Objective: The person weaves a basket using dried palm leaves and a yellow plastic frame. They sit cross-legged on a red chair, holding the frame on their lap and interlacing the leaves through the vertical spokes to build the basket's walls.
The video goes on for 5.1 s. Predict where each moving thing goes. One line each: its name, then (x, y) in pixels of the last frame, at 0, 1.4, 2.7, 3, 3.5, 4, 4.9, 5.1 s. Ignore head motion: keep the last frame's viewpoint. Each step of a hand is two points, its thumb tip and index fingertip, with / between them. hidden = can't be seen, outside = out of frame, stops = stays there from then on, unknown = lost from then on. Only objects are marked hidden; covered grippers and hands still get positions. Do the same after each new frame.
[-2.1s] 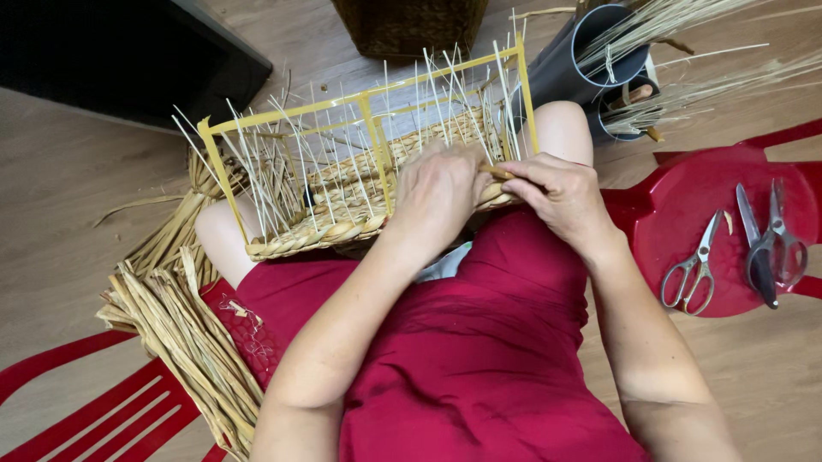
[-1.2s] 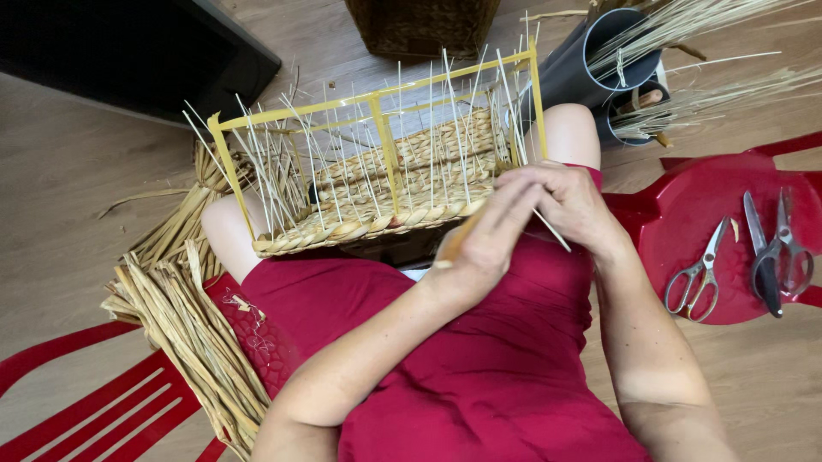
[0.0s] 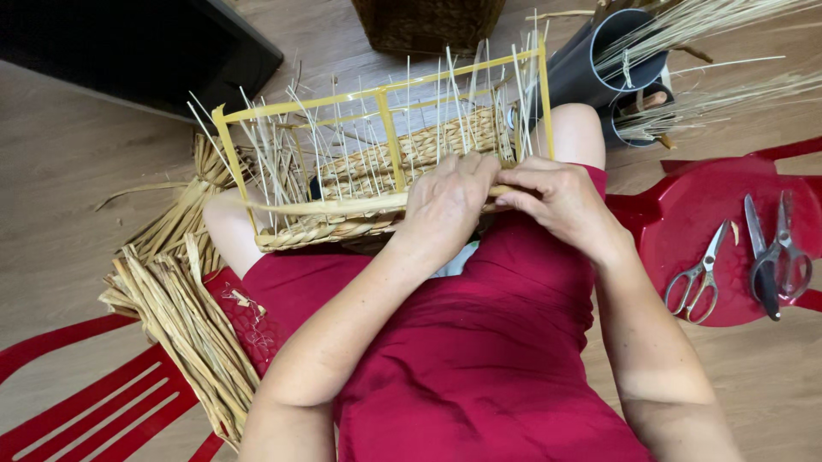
woven basket with yellow frame: (388, 154) (388, 152) (395, 157) (395, 155) (407, 162) (412, 153) (400, 151) (388, 154)
tapered dried leaf strand: (347, 205) (468, 195) hidden (412, 273) (397, 303) stops
long dried leaf strand: hidden hidden hidden hidden hidden (208, 262) (5, 264) (221, 267)
short dried leaf strand: hidden (468, 216) hidden (453, 196) stops
left hand: (485, 189)/(485, 174) (460, 210)/(444, 196) (477, 209)/(475, 180) (434, 204)/(422, 198) (218, 265)/(213, 257) (211, 279)/(214, 284) (13, 316)/(18, 301) (367, 266)/(387, 236)
right hand: (502, 195)/(499, 173) (497, 171)/(497, 166) (487, 181)/(482, 174) (486, 182)/(489, 174) (555, 161)/(554, 152) (558, 173)/(554, 169) (533, 194)/(524, 176) (504, 246)/(490, 207)

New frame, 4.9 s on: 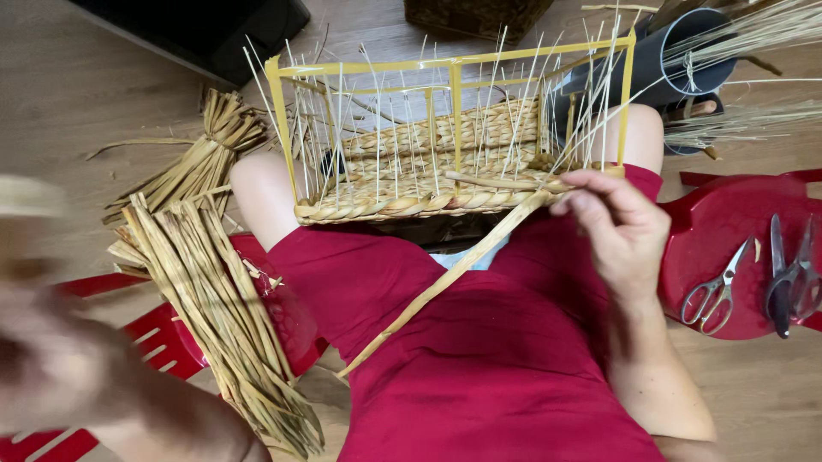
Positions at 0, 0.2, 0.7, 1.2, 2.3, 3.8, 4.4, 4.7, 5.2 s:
tapered dried leaf strand: (443, 280) (443, 280) (443, 280) (443, 280) (349, 210) (307, 239) (334, 192) (298, 96) (302, 120)
long dried leaf strand: (28, 205) (256, 235) (326, 227) (328, 242) (299, 255) (317, 269) (210, 189) (231, 105) (479, 75)
left hand: (34, 264)/(39, 248) (410, 251)/(439, 221) (521, 214)/(520, 198) (521, 192)/(521, 180) (498, 198)/(499, 184) (451, 208)/(442, 192) (470, 194)/(468, 179) (487, 186)/(472, 187) (483, 141)/(482, 150)
right hand: (578, 195)/(571, 176) (545, 246)/(535, 203) (566, 199)/(562, 183) (557, 201)/(561, 197) (534, 193)/(535, 168) (508, 171)/(509, 167) (486, 196)/(486, 178) (493, 179)/(504, 168) (505, 175)/(505, 163)

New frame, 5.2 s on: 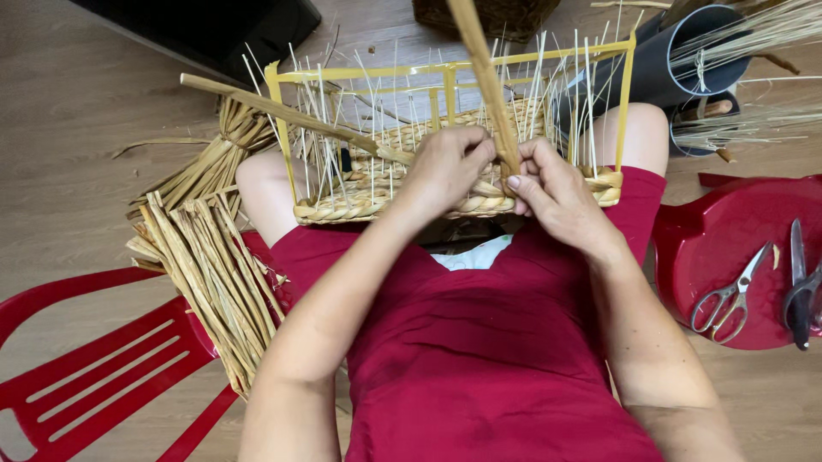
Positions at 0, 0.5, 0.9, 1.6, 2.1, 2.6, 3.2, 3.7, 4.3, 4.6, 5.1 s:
tapered dried leaf strand: (308, 122) (294, 259) (277, 309) (432, 254) (378, 264) (280, 229) (295, 232) (291, 253) (291, 170) (296, 180) (318, 139)
long dried leaf strand: (485, 77) (255, 159) (283, 197) (425, 242) (327, 262) (481, 193) (508, 76) (313, 169) (305, 232) (231, 147) (266, 118)
left hand: (489, 143)/(488, 152) (477, 192)/(467, 160) (454, 237)/(431, 222) (358, 309)/(383, 274) (270, 311)/(282, 256) (446, 197)/(450, 187) (477, 160)/(475, 166) (440, 200)/(427, 181) (451, 196)/(448, 184) (438, 198)/(427, 181) (430, 187)/(435, 191)
right hand: (511, 177)/(512, 165) (501, 194)/(485, 179) (491, 177)/(496, 175) (497, 175)/(498, 171) (495, 173)/(499, 165) (510, 182)/(506, 162) (501, 172)/(499, 165) (477, 184)/(473, 176) (470, 197)/(464, 169) (450, 196)/(453, 185) (466, 185)/(464, 173)

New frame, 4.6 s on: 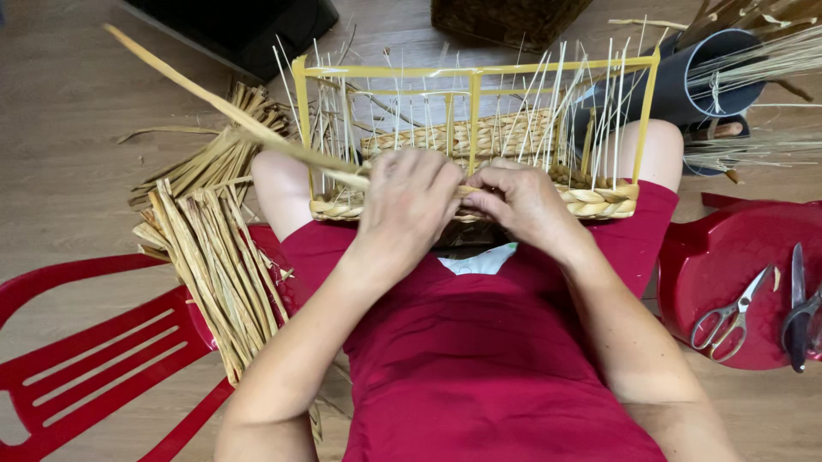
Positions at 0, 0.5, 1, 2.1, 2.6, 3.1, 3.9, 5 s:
tapered dried leaf strand: (321, 167) (343, 128) (342, 227) (394, 292) (394, 292) (394, 292) (394, 292) (213, 273)
long dried leaf strand: (257, 128) (291, 103) (300, 297) (471, 70) (517, 56) (515, 91) (278, 175) (449, 185)
left hand: (459, 197)/(452, 179) (447, 186)/(451, 191) (390, 238)/(407, 254) (461, 169)/(471, 134) (459, 154)/(455, 135) (433, 206)/(435, 195) (337, 256)/(344, 251) (406, 188)/(406, 176)
right hand: (467, 197)/(470, 186) (483, 187)/(482, 175) (494, 181)/(492, 170) (483, 178)/(488, 174) (481, 188)/(479, 173) (509, 201)/(509, 179) (487, 214)/(488, 182) (467, 199)/(466, 181)

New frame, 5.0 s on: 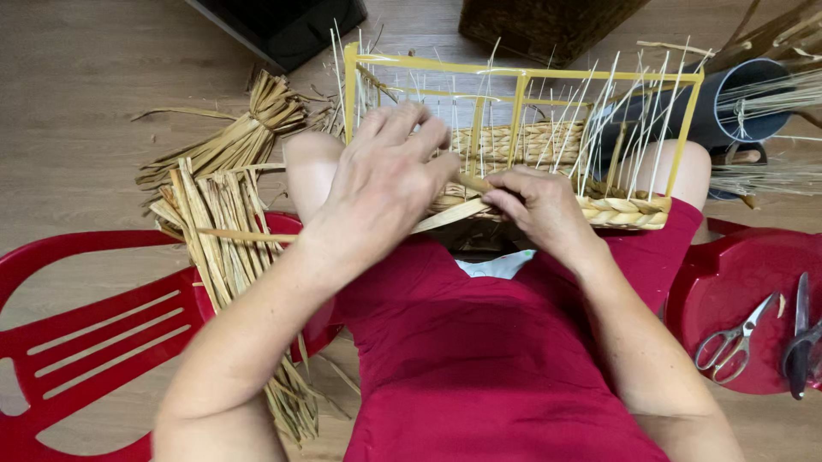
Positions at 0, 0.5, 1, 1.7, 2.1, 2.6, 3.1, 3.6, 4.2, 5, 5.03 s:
tapered dried leaf strand: (276, 237) (316, 254) (320, 273) (301, 193) (305, 108) (436, 249) (295, 230) (292, 217) (297, 238) (306, 249) (307, 250)
long dried leaf strand: (473, 182) (519, 110) (368, 214) (318, 226) (353, 226) (393, 226) (429, 226) (441, 195) (424, 128) (460, 130) (463, 127)
left hand: (435, 180)/(436, 168) (491, 164)/(485, 162) (430, 207)/(428, 198) (435, 215)/(443, 204) (449, 183)/(459, 182) (466, 230)/(470, 224) (395, 207)/(392, 197) (419, 195)/(423, 185) (438, 187)/(432, 194) (446, 191)/(438, 171) (447, 192)/(439, 176)
right hand: (486, 198)/(486, 180) (507, 182)/(502, 173) (486, 193)/(482, 184) (469, 208)/(467, 188) (478, 186)/(482, 173) (473, 183)/(465, 177) (463, 183)/(466, 175) (461, 195)/(458, 172) (457, 188)/(459, 178) (460, 181)/(461, 174) (460, 182)/(461, 173)

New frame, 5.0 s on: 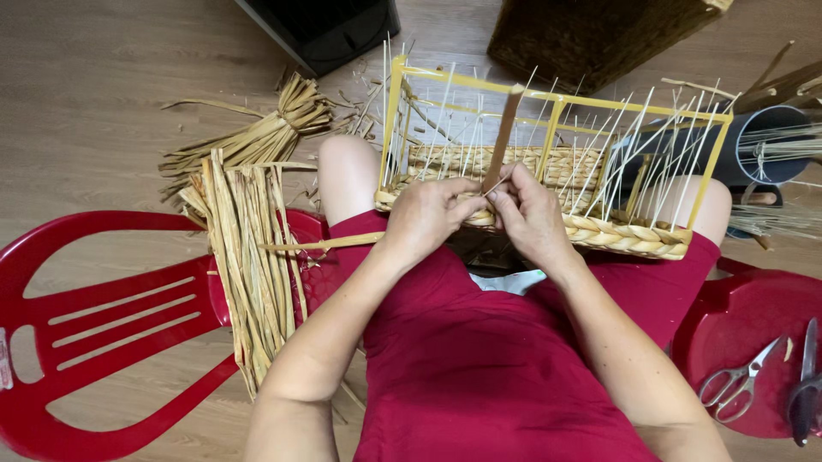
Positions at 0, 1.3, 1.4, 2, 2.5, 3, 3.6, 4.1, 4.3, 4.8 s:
woven basket with yellow frame: (546, 164) (550, 160) (548, 157) (543, 154) (576, 165) (584, 154) stops
tapered dried leaf strand: (340, 241) (343, 244) (338, 247) (390, 232) (390, 232) (376, 244) (358, 93) (498, 91) (379, 193) (351, 188)
long dried leaf strand: (502, 141) (400, 204) (395, 204) (424, 199) (456, 217) (413, 195) (433, 218) (449, 239) (409, 283) (448, 251)
left hand: (480, 201)/(473, 185) (421, 214)/(426, 197) (409, 213)/(412, 198) (384, 187)/(371, 163) (420, 211)/(419, 188) (485, 212)/(492, 197) (492, 208)/(478, 206) (494, 172)/(492, 180) (480, 223)/(490, 210) (451, 209)/(444, 189)
right hand: (492, 193)/(494, 185) (482, 198)/(483, 190) (480, 194)/(480, 187) (711, 187)/(731, 156) (751, 192)/(764, 159) (632, 201)/(624, 187) (498, 198)/(500, 188) (514, 184)/(508, 180) (505, 183)/(496, 182) (491, 202)/(486, 189)

